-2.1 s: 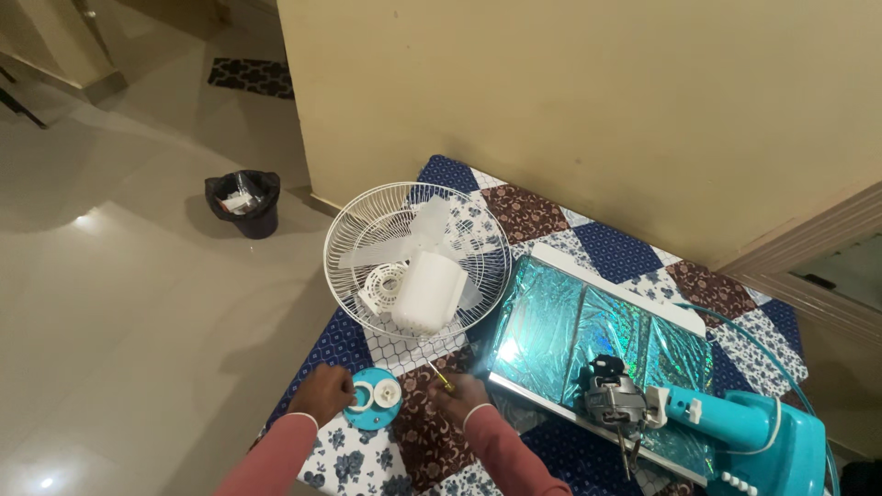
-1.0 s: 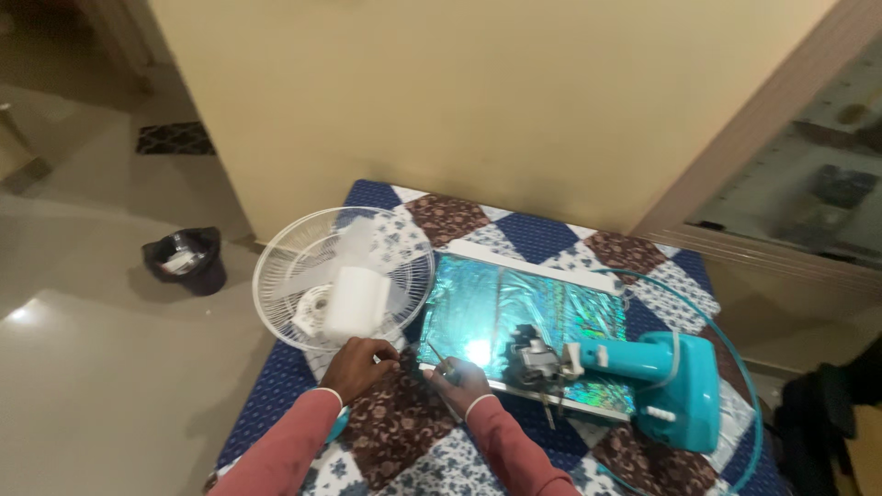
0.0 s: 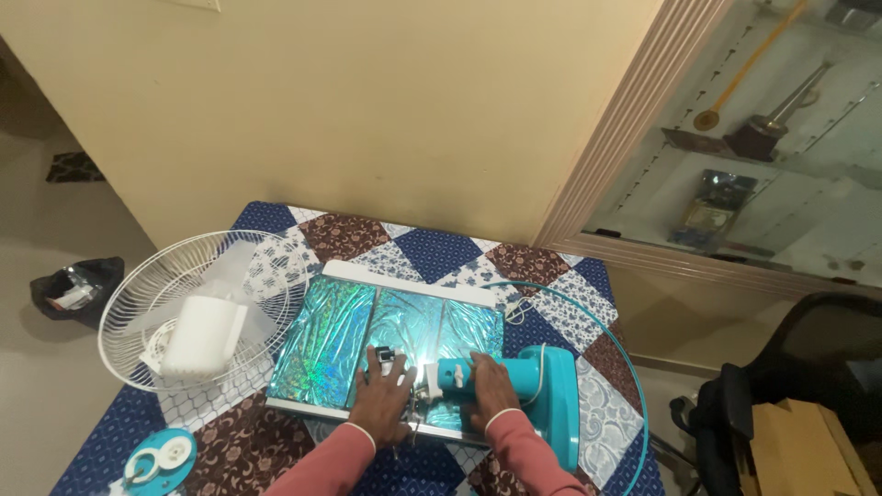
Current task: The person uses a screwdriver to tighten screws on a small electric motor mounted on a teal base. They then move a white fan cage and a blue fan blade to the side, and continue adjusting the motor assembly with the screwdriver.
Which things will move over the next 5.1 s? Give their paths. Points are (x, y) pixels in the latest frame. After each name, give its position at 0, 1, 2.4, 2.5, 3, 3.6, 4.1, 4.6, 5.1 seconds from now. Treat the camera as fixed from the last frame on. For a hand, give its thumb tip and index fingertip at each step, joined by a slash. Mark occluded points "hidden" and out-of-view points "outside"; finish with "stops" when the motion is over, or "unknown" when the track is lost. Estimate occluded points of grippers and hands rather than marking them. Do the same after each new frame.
metal fan motor with white bracket: (400, 382) (401, 379) (405, 364) stops
teal fan base with neck: (537, 391) (540, 405) (533, 404) (532, 403) (534, 404) (523, 417) (530, 401) (532, 382) (520, 365)
left hand: (406, 429)/(411, 367) (398, 408)/(409, 368) (406, 386)/(419, 344) (407, 382)/(414, 349) (412, 367)/(428, 346) (405, 365)/(422, 342) (404, 375)/(422, 344) (405, 393)/(417, 339) (414, 390)/(432, 328)
right hand: (470, 409)/(472, 357) (472, 407)/(475, 371) (462, 386)/(477, 350) (459, 384)/(474, 348) (466, 397)/(470, 358) (453, 391)/(466, 357) (463, 388)/(472, 356) (465, 373)/(461, 334) (445, 363)/(469, 350)

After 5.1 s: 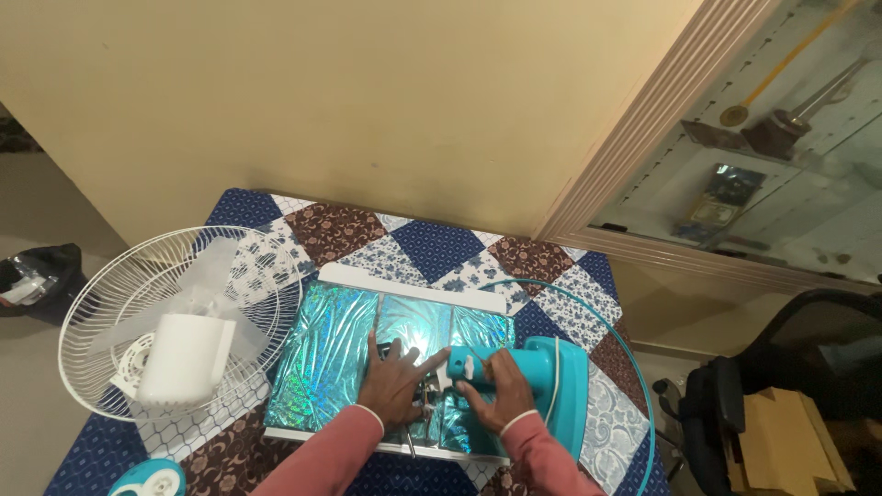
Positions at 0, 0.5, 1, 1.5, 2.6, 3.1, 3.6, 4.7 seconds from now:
small yellow-handled screwdriver: hidden (460, 373) (470, 379) (485, 385) (477, 363) (442, 345) (441, 349) (475, 331)
metal fan motor with white bracket: (409, 379) (413, 378) (410, 378) (409, 378) (374, 362) (347, 354) (340, 347) (367, 363)
teal fan base with neck: (542, 386) (545, 384) (544, 383) (542, 383) (541, 385) (505, 318) (500, 328) (537, 327)
left hand: (429, 414)/(447, 345) (421, 413)/(452, 360) (418, 410)/(451, 361) (423, 412)/(447, 357) (378, 397)/(403, 332) (359, 383)/(385, 325) (348, 378)/(381, 326) (376, 388)/(398, 330)
right hand: (461, 383)/(487, 369) (477, 382)/(468, 373) (472, 387)/(462, 388) (480, 412)/(482, 353) (481, 390)/(475, 337) (452, 347)/(428, 316) (456, 350)/(436, 318) (494, 356)/(468, 312)

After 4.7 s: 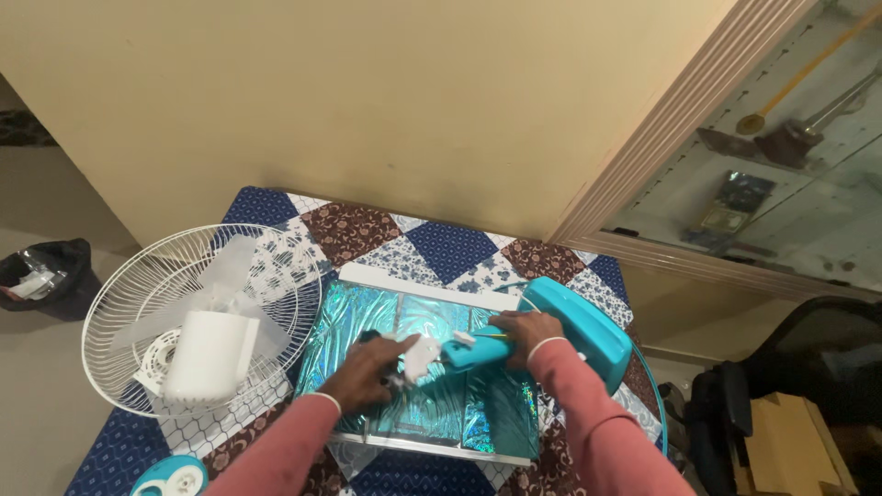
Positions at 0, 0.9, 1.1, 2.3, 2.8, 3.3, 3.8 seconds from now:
small yellow-handled screwdriver: (495, 336) (514, 344) (515, 347) (537, 353) (531, 349) (522, 353) (493, 347)
metal fan motor with white bracket: (389, 365) (414, 375) (418, 381) (454, 401) (425, 390) (394, 382) (372, 355)
teal fan base with neck: (557, 335) (587, 363) (587, 364) (599, 387) (594, 379) (592, 377) (559, 355)
left hand: (397, 391)/(420, 333) (419, 406)/(446, 332) (424, 413)/(453, 337) (461, 437)/(491, 360) (430, 425)/(455, 346) (392, 413)/(422, 352) (382, 368)/(404, 330)
right hand: (513, 362)/(488, 318) (536, 368)/(514, 346) (543, 372)/(515, 344) (553, 383)/(531, 346) (549, 380)/(528, 348) (538, 382)/(524, 347) (513, 379)/(500, 324)

